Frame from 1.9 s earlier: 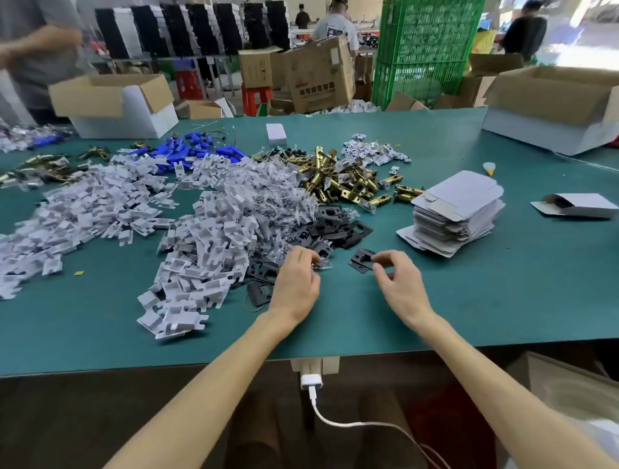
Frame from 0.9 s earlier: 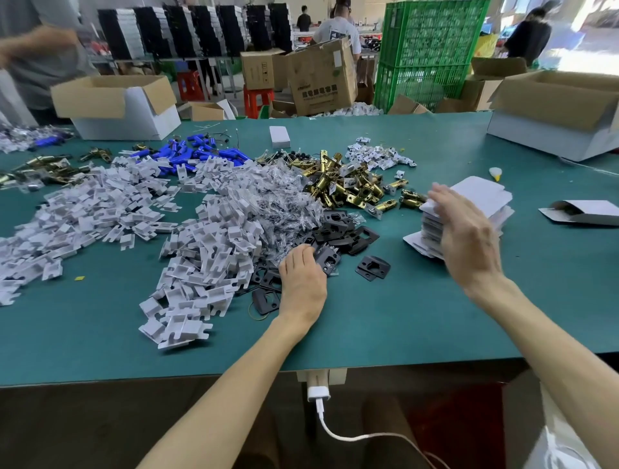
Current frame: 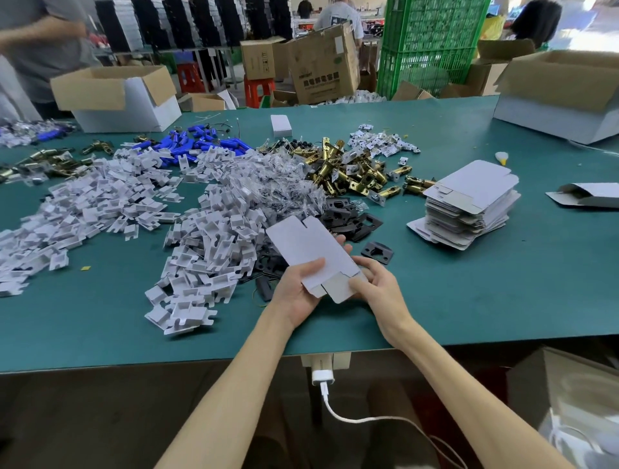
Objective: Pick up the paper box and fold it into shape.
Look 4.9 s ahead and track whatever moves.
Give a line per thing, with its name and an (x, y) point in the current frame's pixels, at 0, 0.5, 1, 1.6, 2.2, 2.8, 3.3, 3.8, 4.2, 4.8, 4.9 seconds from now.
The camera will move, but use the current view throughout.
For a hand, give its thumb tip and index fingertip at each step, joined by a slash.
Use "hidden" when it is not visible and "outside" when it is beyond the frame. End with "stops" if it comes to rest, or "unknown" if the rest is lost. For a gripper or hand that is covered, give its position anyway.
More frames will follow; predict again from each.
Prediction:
small white paper box: (313, 256) (315, 249) (320, 249) (329, 243) (327, 246) (339, 254) (341, 267) (350, 271) (354, 274) (354, 286) (353, 291)
left hand: (330, 262)/(339, 245) (332, 254)/(343, 242) (328, 244)/(348, 243) (342, 253)/(359, 246) (338, 256)/(350, 244) (341, 259)/(344, 255) (330, 256)/(339, 259) (340, 253)/(324, 237) (333, 259)/(335, 242) (336, 256)/(341, 253) (334, 257)/(334, 248)
right hand: (351, 283)/(349, 261) (344, 285)/(347, 257) (343, 278)/(346, 263) (355, 273)/(349, 257) (354, 266)/(351, 257) (364, 255)/(348, 261) (361, 262)/(348, 273) (367, 260)/(356, 280) (359, 256)/(366, 234) (363, 262)/(361, 259) (360, 264)/(360, 262)

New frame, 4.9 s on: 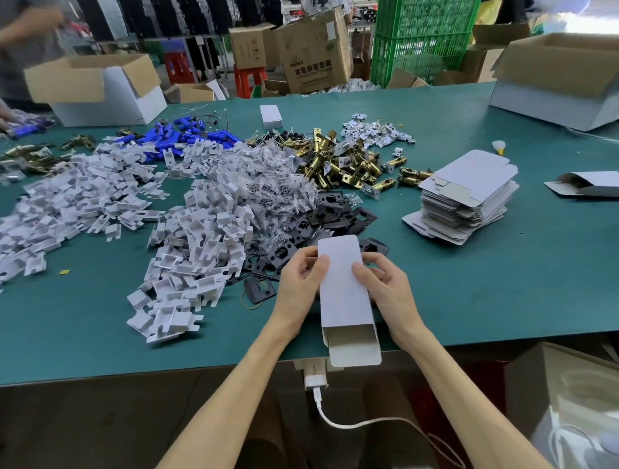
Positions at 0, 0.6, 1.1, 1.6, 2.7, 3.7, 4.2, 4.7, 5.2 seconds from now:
small white paper box: (345, 292) (320, 263) (339, 257) (341, 247) (352, 255) (351, 253) (358, 252) (357, 252) (363, 250)
left hand: (325, 255)/(326, 246) (284, 246)/(274, 237) (304, 242)/(291, 224) (297, 249)/(283, 246) (348, 276)/(335, 245) (326, 263)/(333, 260) (327, 264)/(327, 250) (326, 263)/(331, 260) (328, 262)/(331, 249)
right hand: (353, 263)/(352, 260) (350, 269)/(343, 247) (356, 281)/(351, 250) (359, 264)/(389, 230) (363, 260)/(374, 252) (346, 282)/(363, 263) (347, 280)/(367, 265) (345, 281)/(365, 267) (351, 278)/(372, 267)

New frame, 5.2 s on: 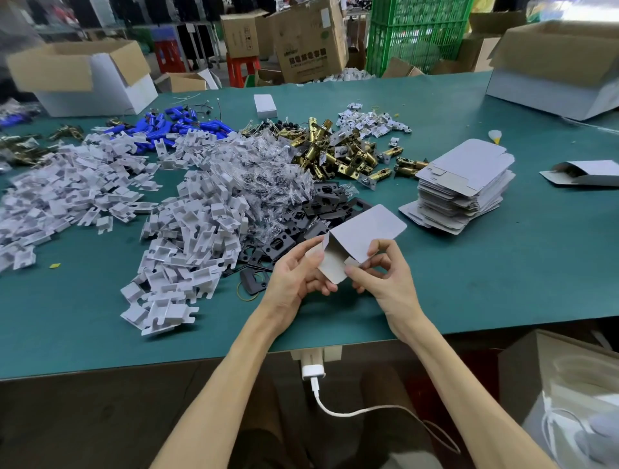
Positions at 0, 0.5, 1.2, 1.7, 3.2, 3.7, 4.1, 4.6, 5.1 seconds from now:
small white paper box: (360, 240) (351, 240) (338, 239) (351, 249) (353, 251) (354, 256) (355, 258) (356, 262) (347, 252)
left hand: (325, 252)/(328, 239) (316, 241)/(316, 238) (299, 236)/(301, 243) (296, 238)/(314, 245) (299, 243)/(321, 241) (298, 244)/(310, 236) (299, 247)/(316, 244) (306, 249)/(314, 239) (303, 248)/(304, 233)
right hand: (348, 269)/(369, 257) (331, 279)/(346, 268) (361, 245)/(373, 236) (357, 251)/(367, 237) (349, 266)/(356, 245) (337, 276)/(344, 262) (335, 279)/(341, 271) (333, 280)/(341, 268) (334, 275)/(338, 263)

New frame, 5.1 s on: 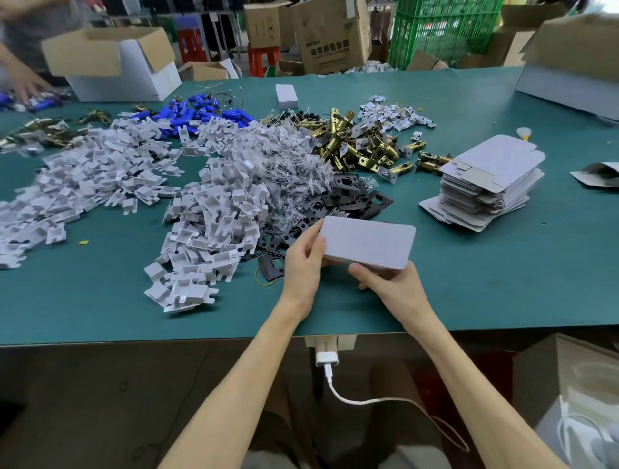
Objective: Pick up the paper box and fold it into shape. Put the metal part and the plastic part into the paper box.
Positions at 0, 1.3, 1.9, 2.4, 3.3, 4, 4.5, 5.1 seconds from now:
small white paper box: (367, 243) (340, 223) (341, 226) (345, 231) (346, 239) (352, 225) stops
brass metal latch: hidden (382, 157) (380, 135) (349, 171) hidden hidden hidden hidden
white plastic part: hidden hidden hidden hidden hidden hidden (262, 207) (274, 198)
left hand: (322, 237)/(323, 222) (341, 238)/(338, 231) (342, 239)/(335, 240) (344, 243)/(342, 237) (339, 242)/(337, 235) (340, 246)/(334, 244) (327, 250)/(328, 253) (336, 247)/(340, 236)
right hand: (353, 265)/(357, 253) (378, 159)/(392, 137) (395, 135)/(388, 131) (369, 153)/(357, 143) (343, 195)/(342, 206) (245, 225)/(244, 207) (250, 225)/(266, 219) (275, 208)/(277, 190)

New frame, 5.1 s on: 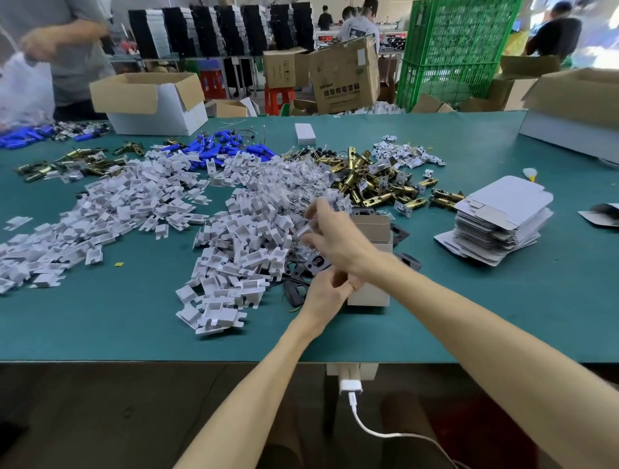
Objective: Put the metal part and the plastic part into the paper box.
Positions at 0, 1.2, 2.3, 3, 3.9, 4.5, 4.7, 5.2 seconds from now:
small white paper box: (372, 253) (371, 266) (365, 274) (371, 275) (369, 278) (375, 292) (370, 288) (364, 258)
white plastic part: (304, 230) (382, 236) (360, 233) (375, 245) (387, 229) (380, 228) (376, 228) (379, 215)
left hand: (358, 277)/(363, 267) (361, 275)/(359, 263) (360, 277)/(367, 273) (364, 298)/(356, 279) (365, 286)/(329, 259) (382, 289)/(367, 266) (368, 274)/(351, 265) (350, 262)/(359, 264)
right hand: (305, 239)/(307, 223) (381, 226)/(375, 225) (372, 222)/(366, 222) (379, 227)/(369, 232) (401, 217)/(402, 214) (391, 214)/(387, 214) (387, 213)/(382, 213) (396, 203)/(394, 202)

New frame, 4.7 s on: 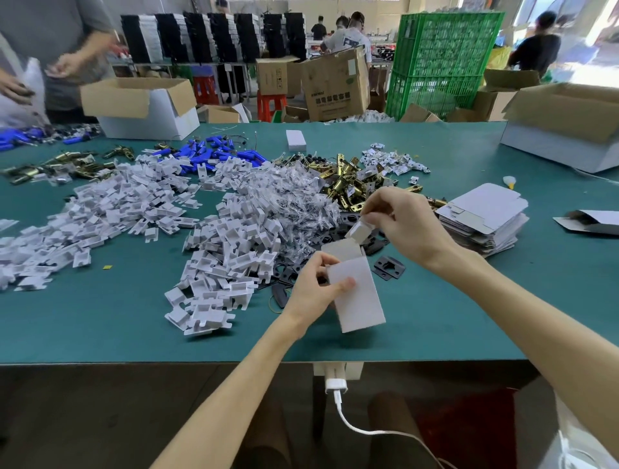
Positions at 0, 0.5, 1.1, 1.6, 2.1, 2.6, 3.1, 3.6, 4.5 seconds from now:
small white paper box: (355, 289) (350, 260) (355, 287) (357, 290) (357, 288) (362, 257) (363, 267) (362, 268) (361, 284)
white plastic part: (360, 231) (363, 219) (358, 237) hidden hidden hidden hidden hidden hidden
left hand: (353, 276)/(337, 267) (336, 264)/(345, 266) (354, 279)/(348, 265) (361, 284)/(357, 265) (363, 298)/(350, 277) (351, 298)/(350, 285) (338, 311)/(332, 293) (345, 301)/(341, 295) (367, 293)/(354, 275)
right hand: (370, 217)/(366, 217) (379, 208)/(377, 206) (372, 231)/(369, 227) (364, 252)/(361, 254) (368, 249)/(359, 252) (299, 264)/(299, 256) (304, 275)/(308, 259) (311, 272)/(297, 265) (362, 231)/(364, 235)

